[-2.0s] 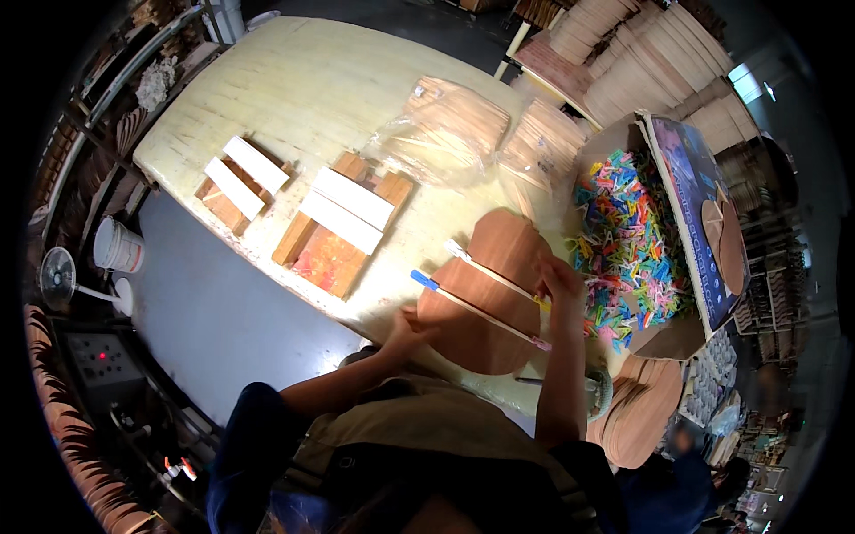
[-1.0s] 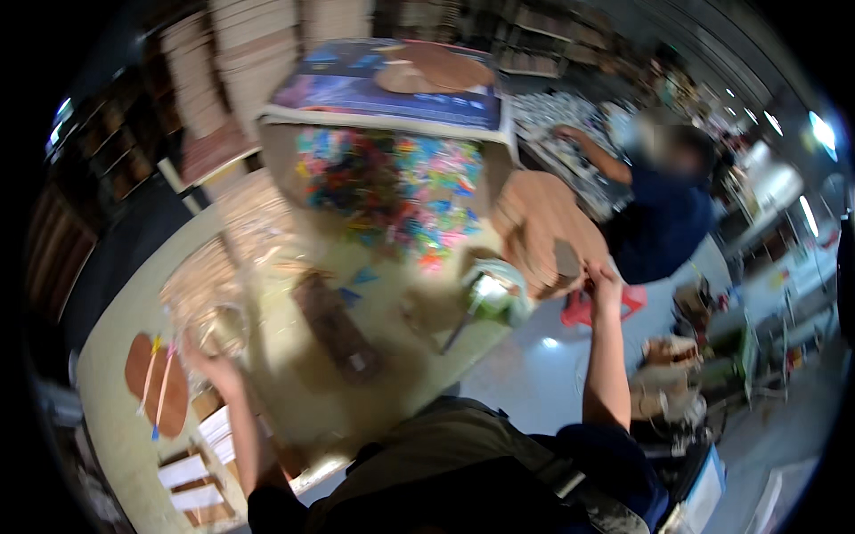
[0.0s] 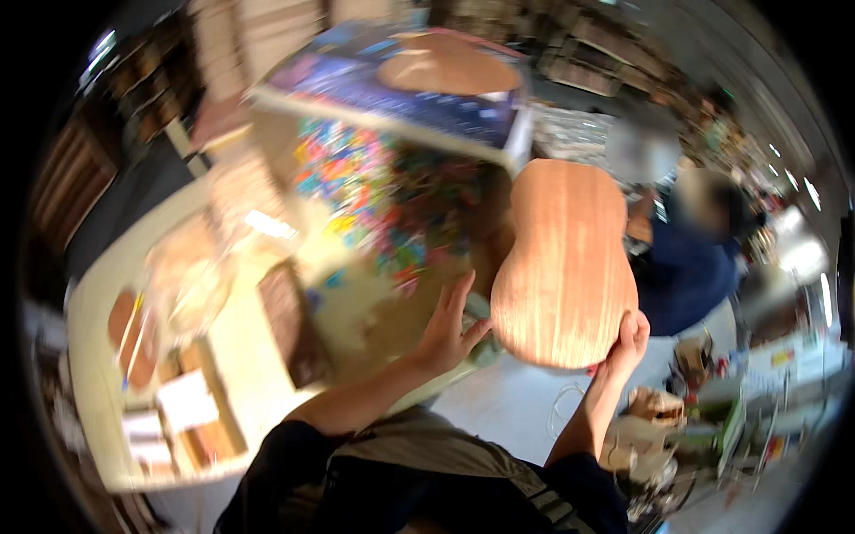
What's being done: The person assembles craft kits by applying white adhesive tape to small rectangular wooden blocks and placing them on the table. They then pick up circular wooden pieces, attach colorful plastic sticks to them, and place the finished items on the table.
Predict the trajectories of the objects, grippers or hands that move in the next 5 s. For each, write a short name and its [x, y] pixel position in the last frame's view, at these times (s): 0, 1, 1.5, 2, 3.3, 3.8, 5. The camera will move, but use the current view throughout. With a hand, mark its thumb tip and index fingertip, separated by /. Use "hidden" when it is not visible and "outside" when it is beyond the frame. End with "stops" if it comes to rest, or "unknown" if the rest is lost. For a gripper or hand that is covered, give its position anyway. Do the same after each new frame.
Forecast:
guitar-shaped wooden panel: [565, 267] [310, 340] [302, 348] stops
thin wooden brace: hidden hidden hidden [187, 418] [293, 330] stops
dark blue clothespin: [314, 299] hidden hidden [353, 311] [327, 314] stops
light blue clothespin: hidden hidden hidden hidden [320, 270] [256, 296] [244, 356]
left hand: [486, 325]/[475, 284] [254, 393]/[233, 383] [211, 433]/[208, 433] [192, 419]/[192, 418] [288, 334]/[291, 334] [302, 332]/[300, 332] [299, 332]/[298, 333]
right hand: [620, 315]/[625, 308] [339, 290]/[328, 269] [359, 297]/[352, 280] [366, 307]/[361, 295] [338, 277]/[332, 273] [275, 287]/[286, 270] [345, 239]/[347, 219]

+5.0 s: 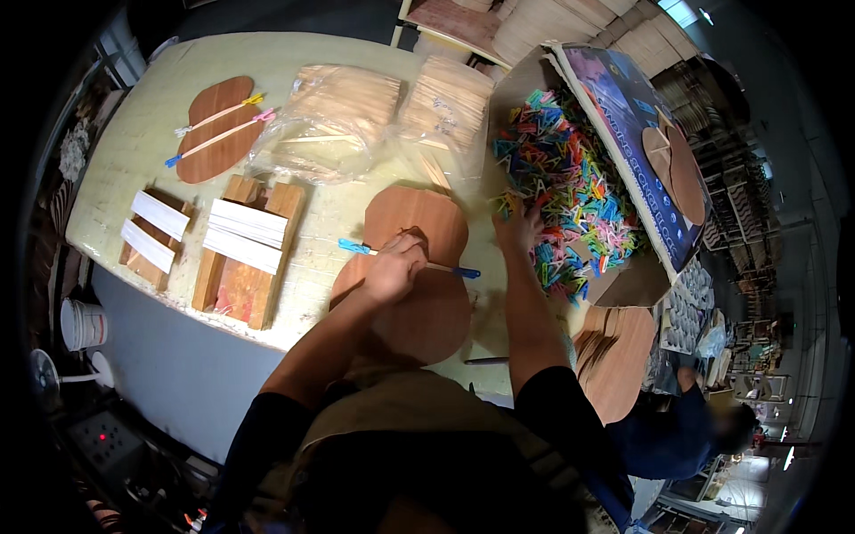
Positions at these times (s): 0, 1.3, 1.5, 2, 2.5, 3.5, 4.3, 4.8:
thin wooden brace: hidden hidden hidden hidden hidden hidden [132, 250] [400, 303]
left hand: [418, 264]/[417, 264] [346, 316]/[353, 312] [358, 327]/[365, 323] [409, 351]/[416, 348] [367, 343]/[372, 340] [170, 275]/[171, 278] [147, 260]/[146, 257] [404, 304]/[402, 304]
right hand: [498, 215]/[512, 202] [513, 333]/[520, 327] [520, 365]/[535, 370] [534, 356]/[552, 356] [488, 319]/[506, 310] [514, 291]/[517, 292] [490, 308]/[491, 291] [494, 311]/[492, 311]

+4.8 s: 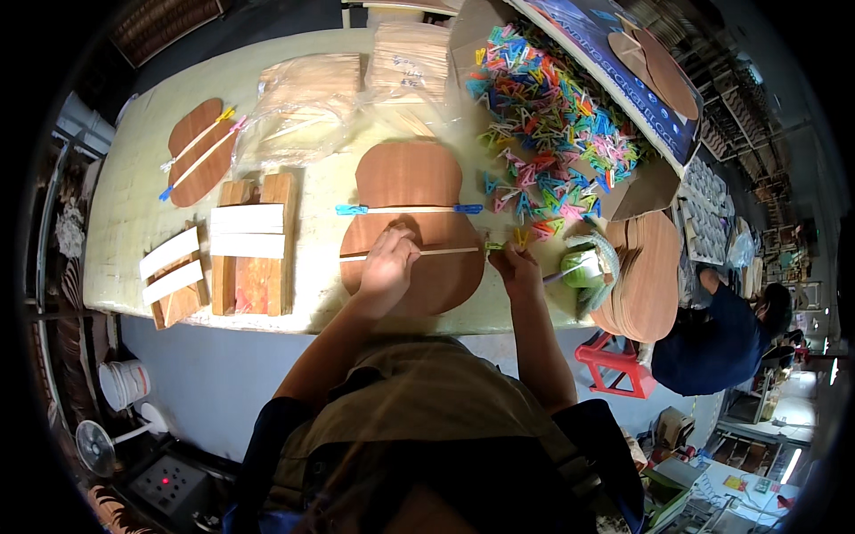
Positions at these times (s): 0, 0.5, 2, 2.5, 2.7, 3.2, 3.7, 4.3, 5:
guitar-shaped wooden panel: [412, 230] [412, 230] [412, 230] [412, 230] [412, 230] [412, 230] [412, 230] [412, 230] [184, 146]
thin wooden brace: [409, 210] [409, 210] [409, 210] [409, 210] [409, 210] [409, 210] [409, 210] [409, 210] [186, 126]
thin wooden brace: [409, 254] [410, 252] [410, 251] [413, 250] [414, 251] [411, 250] [408, 256] [415, 252] [194, 149]
dark blue clothespin: [468, 208] [468, 208] [468, 208] [468, 208] [468, 208] [468, 208] [468, 208] [468, 208] [222, 96]
light blue clothespin: [350, 210] [350, 210] [350, 210] [350, 210] [350, 210] [350, 210] [350, 210] [350, 210] [149, 158]
lime green clothespin: [494, 246] [486, 251] [489, 248] [483, 246] [483, 246] [487, 245] [487, 245] [487, 245] [241, 106]
pink clothespin: hidden hidden hidden hidden hidden hidden [340, 238] [346, 255] [144, 196]
left hand: [414, 254]/[411, 253] [415, 251]/[413, 253] [418, 251]/[414, 251] [415, 251]/[411, 251] [417, 252]/[414, 252] [416, 253]/[414, 252] [418, 249]/[418, 240] [387, 278]/[379, 269] [175, 205]/[173, 206]
right hand: [509, 245]/[507, 245] [500, 235]/[498, 234] [499, 199]/[501, 198] [497, 239]/[484, 238] [497, 239]/[484, 238] [492, 201]/[507, 196] [323, 234]/[320, 232] [469, 156]/[466, 148] [596, 265]/[588, 255]

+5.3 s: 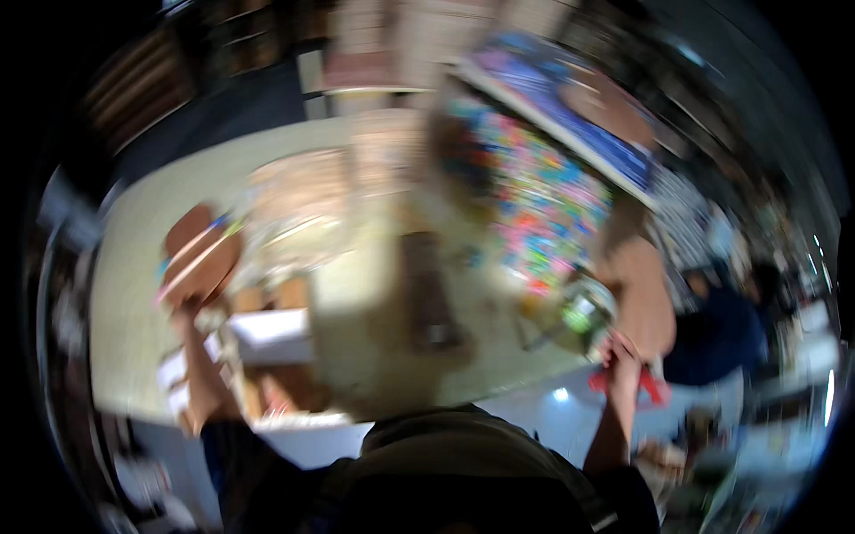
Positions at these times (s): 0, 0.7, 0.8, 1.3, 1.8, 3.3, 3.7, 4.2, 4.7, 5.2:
guitar-shaped wooden panel: [200, 256] [223, 260] stops
guitar-shaped wooden panel: [641, 296] [665, 303] [663, 300] [643, 299] [438, 313] stops
thin wooden brace: [195, 243] [204, 245] [206, 245] [215, 247] stops
thin wooden brace: [196, 264] [210, 265] [212, 265] [226, 266] stops
dark blue clothespin: [222, 222] [230, 222] [231, 222] [240, 223] stops
lime green clothespin: [232, 230] hidden hidden hidden [257, 233] stops
pink clothespin: [162, 296] [177, 299] [180, 299] [194, 301] stops
white clothespin: [481, 261] [481, 261] [481, 261] [481, 261] [481, 261] [489, 288] stops
light blue clothespin: hidden hidden hidden hidden hidden hidden hidden [389, 286] [381, 308] [381, 308]
left hand: [200, 291]/[198, 291] [603, 370]/[630, 346] [609, 370]/[634, 345] [586, 335]/[573, 297] [396, 330]/[386, 316] [446, 297]/[446, 297] [446, 297]/[446, 297] [448, 295]/[449, 289] [449, 299]/[450, 290] [428, 297]/[426, 276]
right hand: [622, 340]/[617, 333] [663, 328]/[682, 328] [663, 328]/[681, 327] [672, 348]/[673, 342] [501, 302]/[500, 285] [498, 287]/[497, 286] [505, 271]/[516, 264] [379, 280]/[373, 275] [396, 276]/[389, 260] [507, 289]/[514, 269]

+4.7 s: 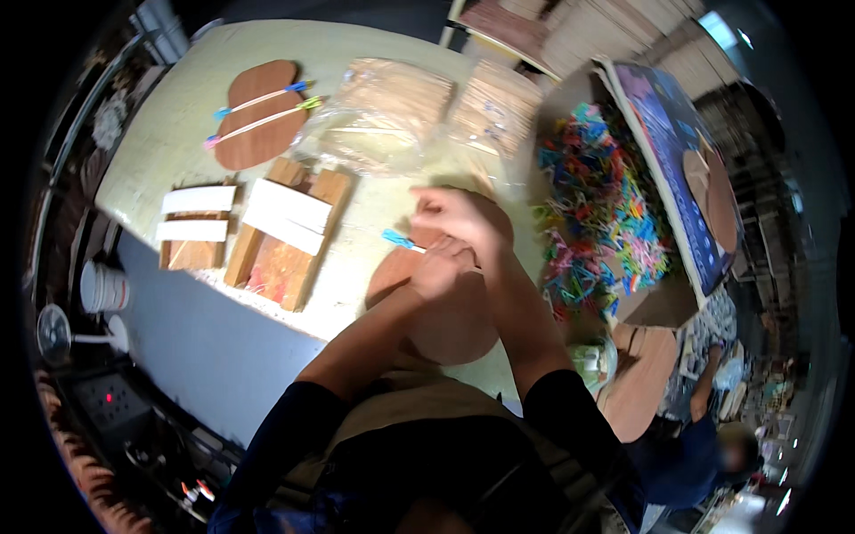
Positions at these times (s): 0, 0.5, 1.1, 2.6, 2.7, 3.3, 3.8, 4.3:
light blue clothespin: hidden hidden hidden hidden hidden [445, 240] [372, 279] [366, 279]
left hand: [463, 267]/[469, 259] [446, 255]/[456, 234] [191, 234]/[192, 238] [443, 301]/[442, 301] [444, 301]/[443, 300] [448, 303]/[449, 299] [449, 304]/[458, 292] [386, 334]/[385, 323]
right hand: [424, 216]/[426, 197] [519, 287]/[536, 273] [531, 318]/[546, 311] [528, 300]/[529, 291] [530, 295]/[531, 287] [437, 235]/[438, 227] [385, 256]/[382, 247] [644, 403]/[662, 416]

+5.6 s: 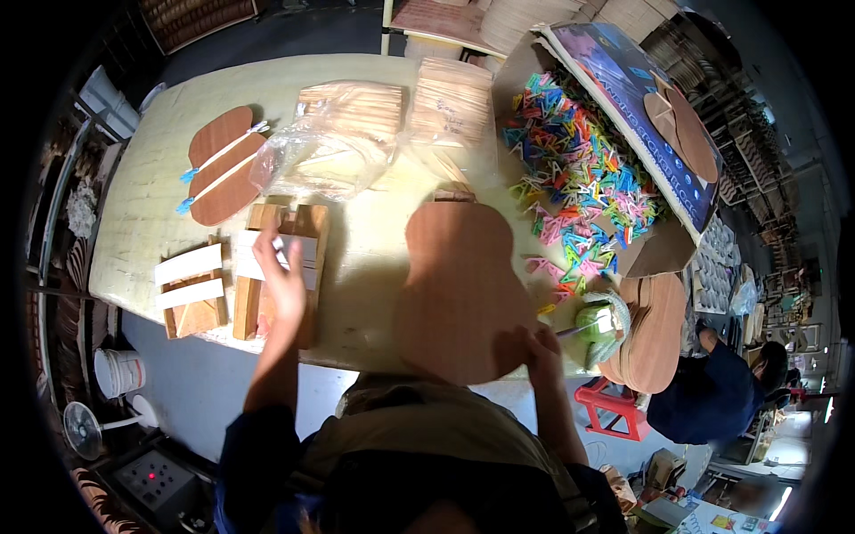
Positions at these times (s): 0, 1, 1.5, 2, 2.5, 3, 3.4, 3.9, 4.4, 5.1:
guitar-shaped wooden panel: [464, 294] [449, 278] stops
thin wooden brace: hidden hidden [425, 259] [453, 263] [453, 263] [450, 261] [455, 262] stops
yellow clothespin: hidden hidden [523, 277] [506, 268] stops
left hand: [291, 241]/[269, 221] [260, 277]/[264, 275] [414, 261]/[416, 263] [456, 263]/[457, 264] [460, 263]/[459, 265] [463, 258]/[467, 253] [463, 264]/[464, 263] [329, 256]/[327, 246] [190, 296]/[191, 301] [421, 298]/[420, 298]
right hand: [529, 333]/[530, 326] [533, 284]/[546, 271] [526, 266]/[525, 265] [510, 267]/[508, 264] [521, 243]/[522, 236] [377, 241]/[381, 245] [517, 209]/[528, 190] [529, 264]/[529, 249] [534, 267]/[537, 259] [527, 277]/[529, 266]

